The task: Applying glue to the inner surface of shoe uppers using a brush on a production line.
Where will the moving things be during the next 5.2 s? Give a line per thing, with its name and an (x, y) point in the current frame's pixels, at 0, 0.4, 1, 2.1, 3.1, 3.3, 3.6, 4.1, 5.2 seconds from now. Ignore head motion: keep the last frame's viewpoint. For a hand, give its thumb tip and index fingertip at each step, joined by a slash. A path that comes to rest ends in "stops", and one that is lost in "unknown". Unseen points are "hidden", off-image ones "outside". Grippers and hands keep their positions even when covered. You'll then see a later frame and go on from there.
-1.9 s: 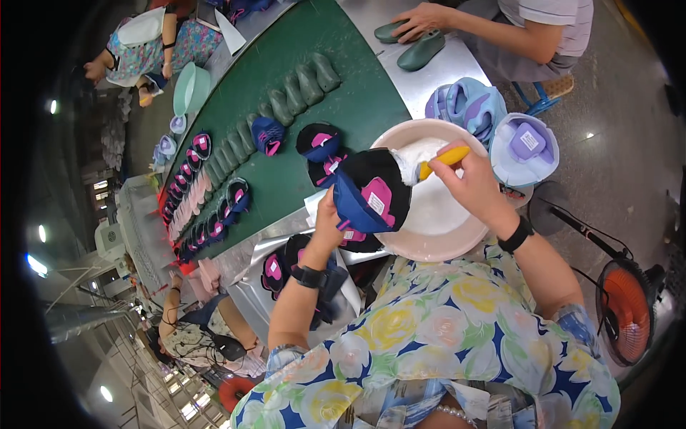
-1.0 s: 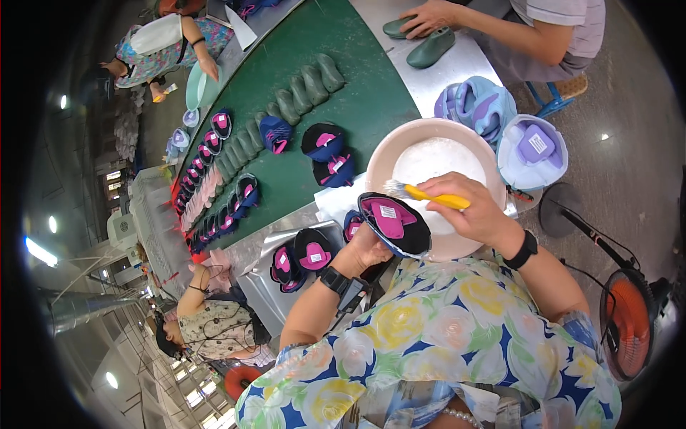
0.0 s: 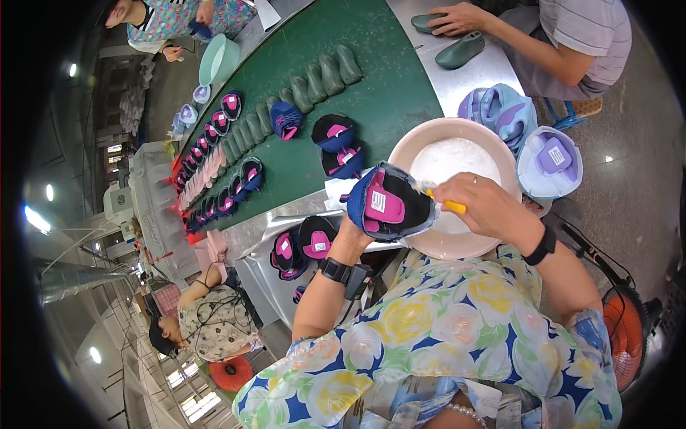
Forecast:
yellow-handled glue brush: (442, 201) (440, 183) (436, 152) (448, 182) (450, 183) (423, 201) (462, 195) (469, 179) (428, 199)
navy and pink shoe upper: (390, 203) (390, 199) (390, 193) (261, 173) (252, 175) stops
navy and pink shoe upper: (286, 119) (286, 119) (286, 119) (286, 119) (343, 144) (323, 141) (357, 193) (394, 185) (398, 216)
right hand: (447, 209)/(441, 199) (443, 191)/(441, 178) (436, 157)/(447, 149) (456, 175)/(458, 170) (451, 184)/(456, 178) (430, 202)/(429, 198) (466, 200)/(464, 192) (467, 179)/(477, 176) (426, 210)/(428, 196)

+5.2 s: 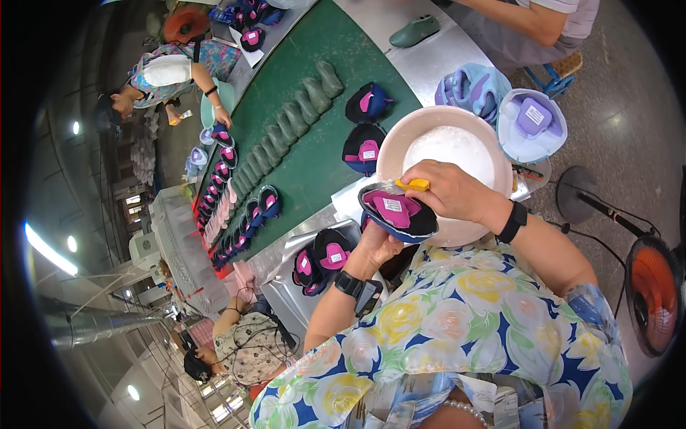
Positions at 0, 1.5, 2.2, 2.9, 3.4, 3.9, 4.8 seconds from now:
yellow-handled glue brush: (409, 184) (414, 196) (417, 162) (440, 170) (419, 198) (455, 163) (436, 167)
navy and pink shoe upper: (398, 212) (368, 182) (312, 191) (270, 205) stops
navy and pink shoe upper: (364, 148) (364, 148) (364, 148) (345, 159) (352, 180) (348, 181) (373, 180)
left hand: (396, 200)/(413, 203) (335, 178)/(341, 161) (304, 209)/(294, 203) (359, 175)/(351, 161) (348, 200)/(337, 183) (337, 190)/(335, 171) (363, 186)/(366, 176)
right hand: (410, 195)/(409, 182) (421, 204)/(419, 190) (426, 160)/(422, 154) (443, 167)/(446, 163) (422, 202)/(418, 199) (456, 167)/(457, 158) (439, 169)/(444, 159)

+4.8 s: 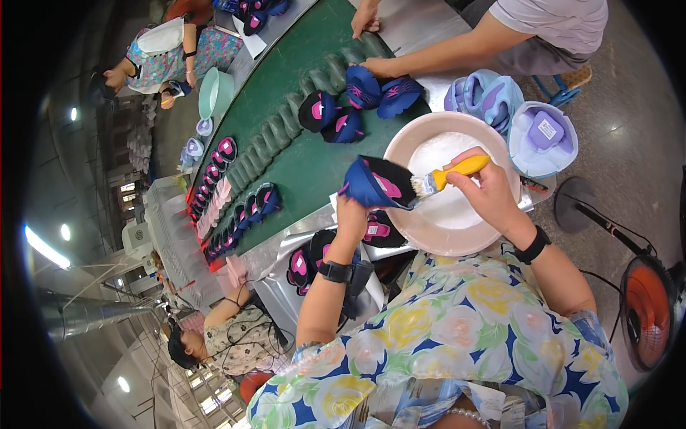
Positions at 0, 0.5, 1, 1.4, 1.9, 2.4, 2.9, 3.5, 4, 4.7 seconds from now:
yellow-handled glue brush: (447, 175) (411, 196) (421, 186) (409, 201) (410, 194) (382, 175) (379, 204) (420, 186) (431, 195) (425, 189)
navy and pink shoe upper: (379, 183) (403, 221) (388, 220) (372, 211) (366, 217) (362, 216) (326, 203) (267, 199) stops
navy and pink shoe upper: (317, 110) (317, 110) (317, 110) (317, 110) (317, 110) (317, 110) (317, 110) (317, 110) (311, 124) (339, 192)
left hand: (368, 188)/(372, 177) (398, 208)/(420, 214) (370, 201)/(389, 195) (357, 196)/(373, 183) (350, 198)/(367, 185) (337, 197)/(351, 183) (311, 207)/(314, 191) (273, 213)/(267, 213) (317, 135)/(299, 129) (338, 222)/(342, 220)
right hand: (451, 177)/(455, 167) (409, 208)/(407, 196) (420, 185)/(424, 179) (421, 206)/(408, 201) (416, 204)/(404, 197) (388, 184)/(389, 170) (385, 208)/(382, 199) (424, 182)/(424, 175) (434, 190)/(436, 183) (426, 190)/(428, 185)

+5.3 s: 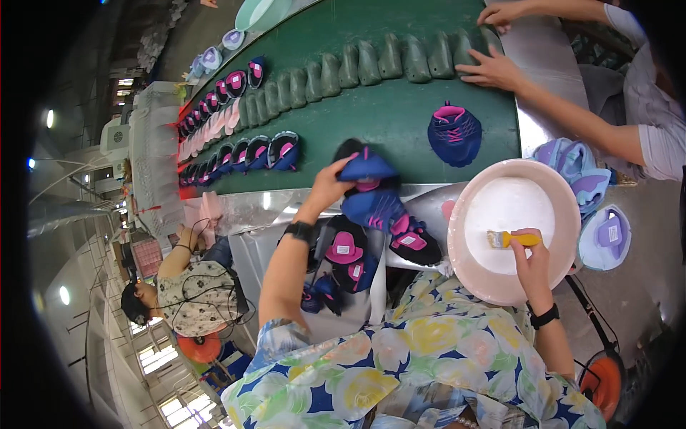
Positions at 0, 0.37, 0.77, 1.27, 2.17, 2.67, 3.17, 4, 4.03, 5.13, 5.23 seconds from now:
yellow-handled glue brush: (512, 239) (511, 232) (519, 229) (476, 242) (535, 226) (540, 242) (508, 242) (512, 236) (509, 235) (519, 219) (524, 223)
pair of navy and pink shoe uppers: (364, 167) (291, 243) (299, 243) hidden hidden hidden hidden hidden hidden hidden hidden
navy and pink shoe upper: (454, 134) (454, 134) (454, 134) (394, 131) (473, 210) (456, 228) (460, 249) (457, 246) (461, 253) (372, 175) (338, 174)
left hand: (353, 183)/(352, 159) (281, 253)/(284, 234) (411, 138)/(398, 140) (371, 138)/(367, 122) (450, 215)/(449, 179) (439, 206)/(450, 205) (454, 225)/(476, 240) (446, 212)/(465, 211) (451, 215)/(469, 214) (348, 178)/(351, 165) (336, 183)/(332, 171)
right hand: (513, 242)/(515, 236) (515, 233)/(517, 228) (519, 233)/(522, 227) (482, 245)/(478, 238) (536, 224)/(538, 223) (540, 248)/(546, 238) (504, 252)/(508, 241) (508, 249)/(510, 236) (504, 248)/(505, 235) (526, 223)/(527, 215) (532, 228)/(534, 218)

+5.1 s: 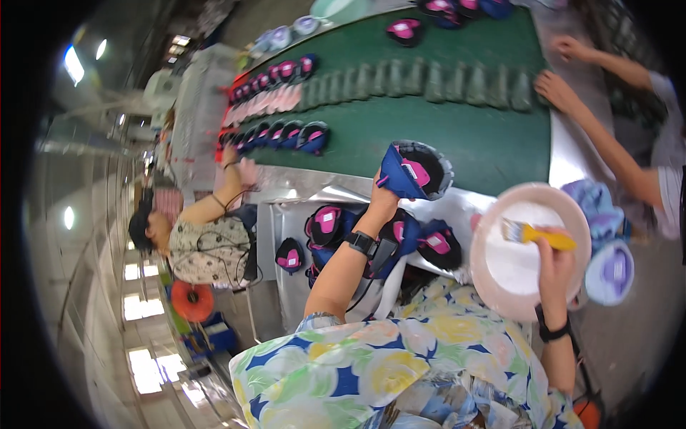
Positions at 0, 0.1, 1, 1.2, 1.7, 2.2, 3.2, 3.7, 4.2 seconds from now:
yellow-handled glue brush: (535, 235) (539, 241) (519, 246) (512, 245) (547, 251) (560, 234) (528, 246) (536, 240) (519, 242)
navy and pink shoe upper: (401, 231) (401, 231) (426, 190) (430, 189) (434, 177) (484, 212) (480, 252) (469, 242) (474, 234)
navy and pink shoe upper: (415, 171) (384, 164) (337, 140) stops
left hand: (393, 169)/(397, 160) (379, 174)/(378, 162) (424, 206)/(416, 189) (426, 210)/(428, 199) (417, 179)/(429, 163) (466, 218)/(476, 201) (480, 232)/(499, 250) (469, 215)/(482, 219) (466, 207)/(481, 205)
right hand: (541, 240)/(543, 232) (546, 247)/(548, 238) (519, 248)/(524, 244) (508, 249)/(512, 244) (545, 254)/(549, 249) (557, 233)/(564, 232) (519, 256)/(527, 246) (529, 245)/(532, 237) (518, 251)/(520, 243)

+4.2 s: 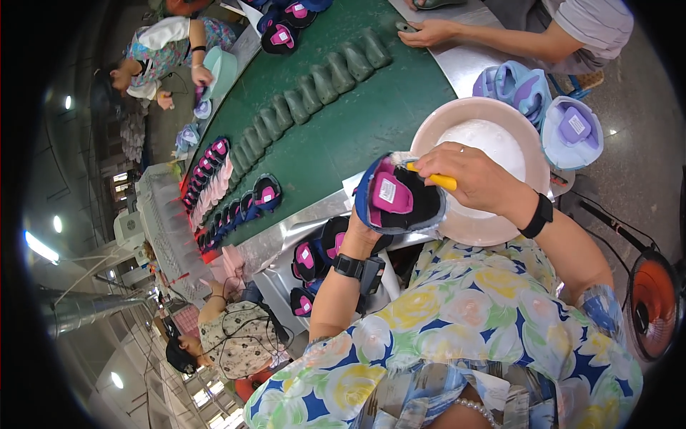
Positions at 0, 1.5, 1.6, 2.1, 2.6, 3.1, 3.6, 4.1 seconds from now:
yellow-handled glue brush: (429, 175) (470, 164) (466, 169) (445, 200) (459, 147) (468, 147) (459, 163) (430, 173)
navy and pink shoe upper: (399, 194) (269, 185) stops
navy and pink shoe upper: hidden (365, 235) (359, 221) (359, 211) (369, 203) (402, 178) (383, 171) (418, 204)
left hand: (377, 177)/(394, 165) (371, 235)/(359, 216) (364, 226)/(355, 206) (364, 218)/(357, 205) (361, 203)/(356, 174) (378, 182)/(359, 156) (364, 176)/(356, 154) (402, 185)/(431, 193)
right hand: (436, 183)/(428, 176) (473, 161)/(476, 156) (468, 167)/(471, 161) (446, 205)/(446, 197) (462, 152)/(464, 143) (458, 146)/(473, 143) (461, 161)/(467, 152) (428, 187)/(426, 171)

